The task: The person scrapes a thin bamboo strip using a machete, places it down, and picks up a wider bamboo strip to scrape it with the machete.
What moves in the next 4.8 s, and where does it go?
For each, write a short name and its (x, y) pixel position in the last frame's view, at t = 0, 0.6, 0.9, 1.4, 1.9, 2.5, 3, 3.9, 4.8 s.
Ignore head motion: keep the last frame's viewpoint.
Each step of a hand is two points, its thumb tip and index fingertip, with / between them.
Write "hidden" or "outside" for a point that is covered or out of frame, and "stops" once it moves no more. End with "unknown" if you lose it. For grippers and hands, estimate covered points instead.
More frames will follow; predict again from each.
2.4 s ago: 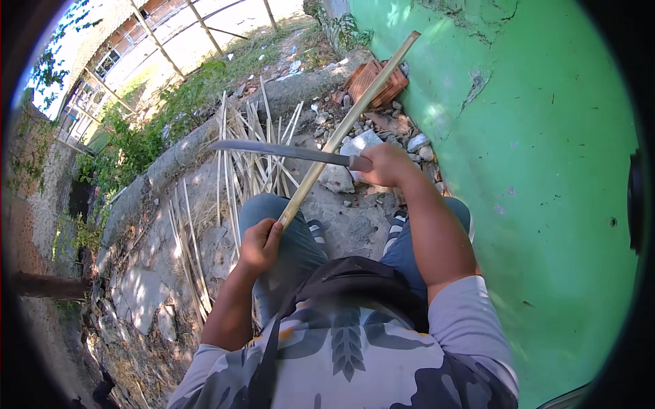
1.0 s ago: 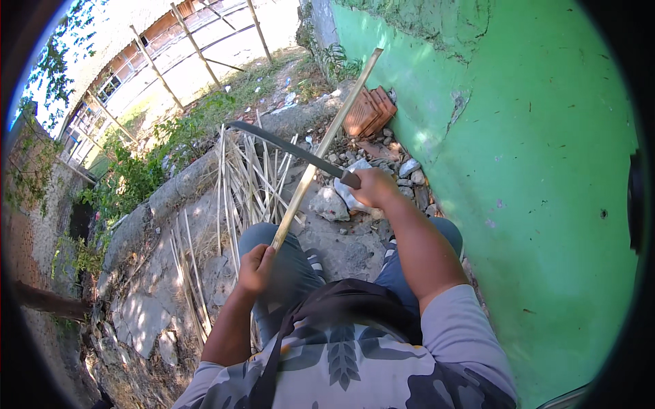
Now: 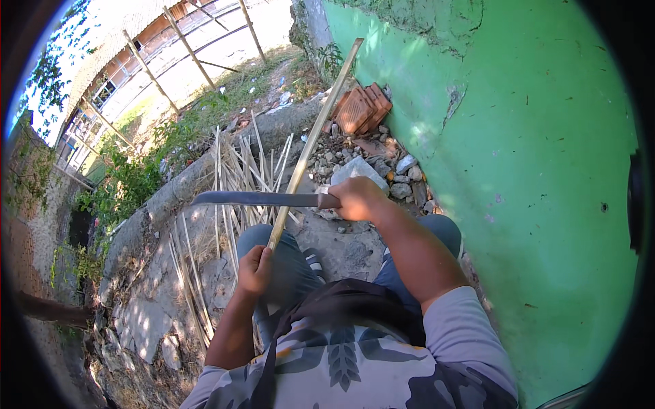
long bamboo strip: (310, 144) (319, 147) (329, 154) (328, 158) (310, 147) stops
machete: (272, 199) (287, 168) (280, 191) (276, 208) (276, 181) (293, 157) (279, 185) (286, 168) (274, 205)
right hand: (340, 208)/(338, 200) (343, 199)/(344, 194) (346, 206)/(345, 202) (342, 211)/(340, 207) (337, 207)/(338, 202) (344, 193)/(344, 188) (345, 204)/(343, 200) (342, 199)/(342, 194) (340, 214)/(337, 208)

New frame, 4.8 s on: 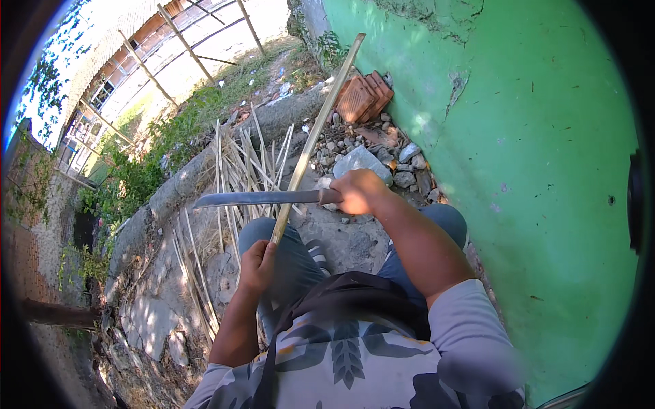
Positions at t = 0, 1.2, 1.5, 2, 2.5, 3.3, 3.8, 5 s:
machete: (273, 197) (280, 168) (271, 199) (271, 192) (272, 194) (275, 186) (270, 185) (267, 197)
right hand: (341, 204)/(338, 199) (342, 191)/(343, 187) (340, 203)/(339, 198) (341, 201)/(338, 194) (341, 201)/(339, 197) (343, 197)/(342, 192) (335, 200)/(335, 195) (333, 204)/(333, 199)

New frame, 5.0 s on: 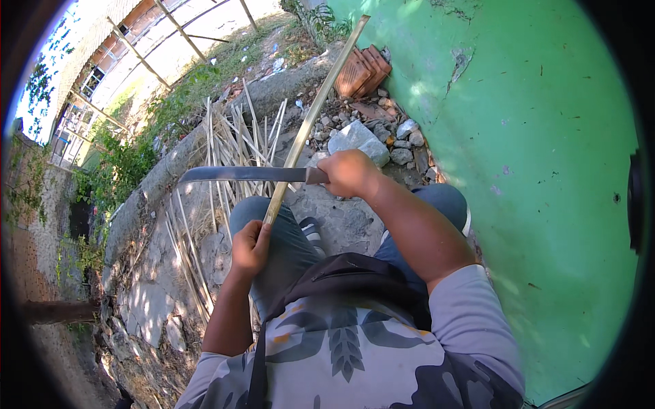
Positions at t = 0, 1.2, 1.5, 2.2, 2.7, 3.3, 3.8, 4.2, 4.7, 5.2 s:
machete: (260, 174) (263, 188) (306, 104) (298, 110) (272, 157) (268, 173) (274, 156) (274, 142) (264, 185) (277, 141)
right hand: (330, 180)/(330, 175) (334, 182)/(334, 174) (346, 150)/(351, 144) (346, 152)/(347, 149) (344, 170)/(342, 165) (336, 178)/(334, 172) (339, 171)/(340, 168) (335, 159)/(342, 158) (330, 182)/(333, 177) (338, 162)/(342, 160)

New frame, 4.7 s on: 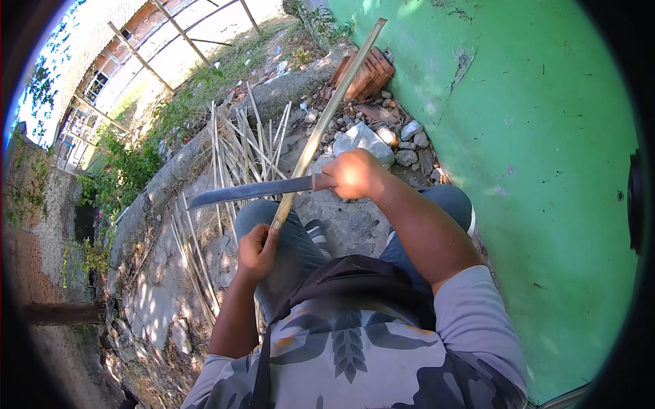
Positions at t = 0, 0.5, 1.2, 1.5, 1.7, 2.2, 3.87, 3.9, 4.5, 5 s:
long bamboo strip: (322, 123) (324, 123) (322, 124) (317, 124) (326, 126) (315, 111) (321, 127) (318, 126) (327, 118) (317, 150)
machete: (268, 188) (281, 145) (270, 171) (270, 165) (275, 163) (282, 130) (276, 174) (272, 171) (328, 62) (296, 51)
left hand: (274, 230)/(274, 237) (276, 230)/(275, 236) (275, 230)/(274, 236) (275, 229)/(273, 236) (277, 231)/(275, 238) (276, 230)/(275, 236) (276, 230)/(274, 237) (276, 231)/(274, 238) (265, 248)/(261, 252) (258, 290)/(250, 288)
right hand: (334, 184)/(337, 179) (341, 165)/(346, 163) (329, 174)/(337, 173) (330, 174)/(336, 173) (339, 169)/(344, 165) (341, 157)/(345, 152) (337, 169)/(341, 163) (334, 170)/(339, 164) (358, 125)/(368, 123) (330, 138)/(365, 139)

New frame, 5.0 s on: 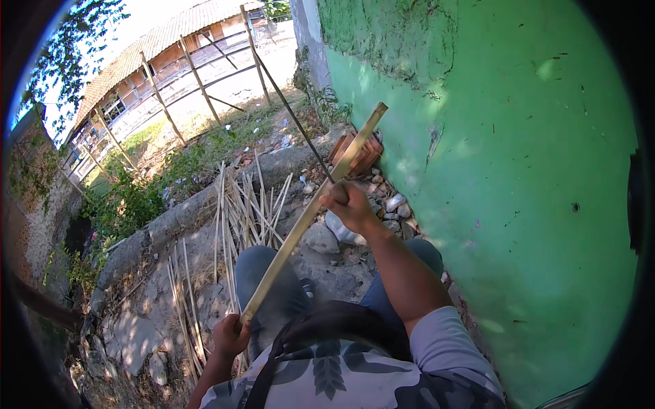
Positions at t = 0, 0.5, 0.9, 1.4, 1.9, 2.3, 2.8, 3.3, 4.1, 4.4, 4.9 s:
long bamboo strip: (311, 210) (311, 218) (308, 219) (302, 222) (302, 203) (312, 211) (302, 206) (288, 194) (288, 194) (298, 198) (304, 205)
machete: (302, 131) (277, 126) (260, 184) (254, 205) (282, 205) (275, 230) (267, 241) (264, 236) (278, 190) (266, 242) (268, 251)
left hand: (248, 325)/(240, 321) (253, 331)/(243, 326) (264, 307)/(248, 293) (260, 290)/(248, 286) (269, 269)/(257, 275) (273, 275)/(260, 276) (269, 276)/(259, 276) (261, 277)/(256, 275) stops
right hand: (321, 199)/(347, 202) (322, 204)/(329, 196) (313, 223)/(319, 209) (321, 225)/(317, 220) (335, 222)/(337, 212) (327, 233)/(329, 228) (321, 239)/(322, 233) (321, 233)/(324, 229) (326, 218)/(332, 215) (319, 234)/(323, 228) (326, 242)/(322, 236)

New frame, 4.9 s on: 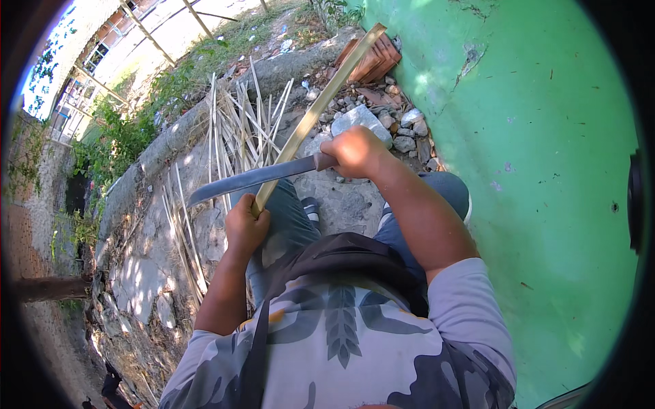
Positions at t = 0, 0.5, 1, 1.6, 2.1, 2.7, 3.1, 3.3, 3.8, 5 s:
long bamboo strip: (311, 116) (305, 106) (310, 117) (311, 121) (300, 107) (303, 109) (306, 110) (308, 105) (305, 110) (305, 112)
machete: (267, 174) (268, 129) (294, 94) (316, 86) (296, 82) (297, 82) (267, 157) (265, 152) (266, 150) (297, 90)
right hand: (339, 162)/(334, 155) (343, 144)/(345, 138) (353, 135)/(353, 129) (358, 133)/(362, 128) (351, 132)/(354, 127) (353, 126)/(353, 121) (340, 157)/(340, 153) (341, 153)/(345, 147) (338, 153)/(340, 145) (349, 132)/(358, 126)

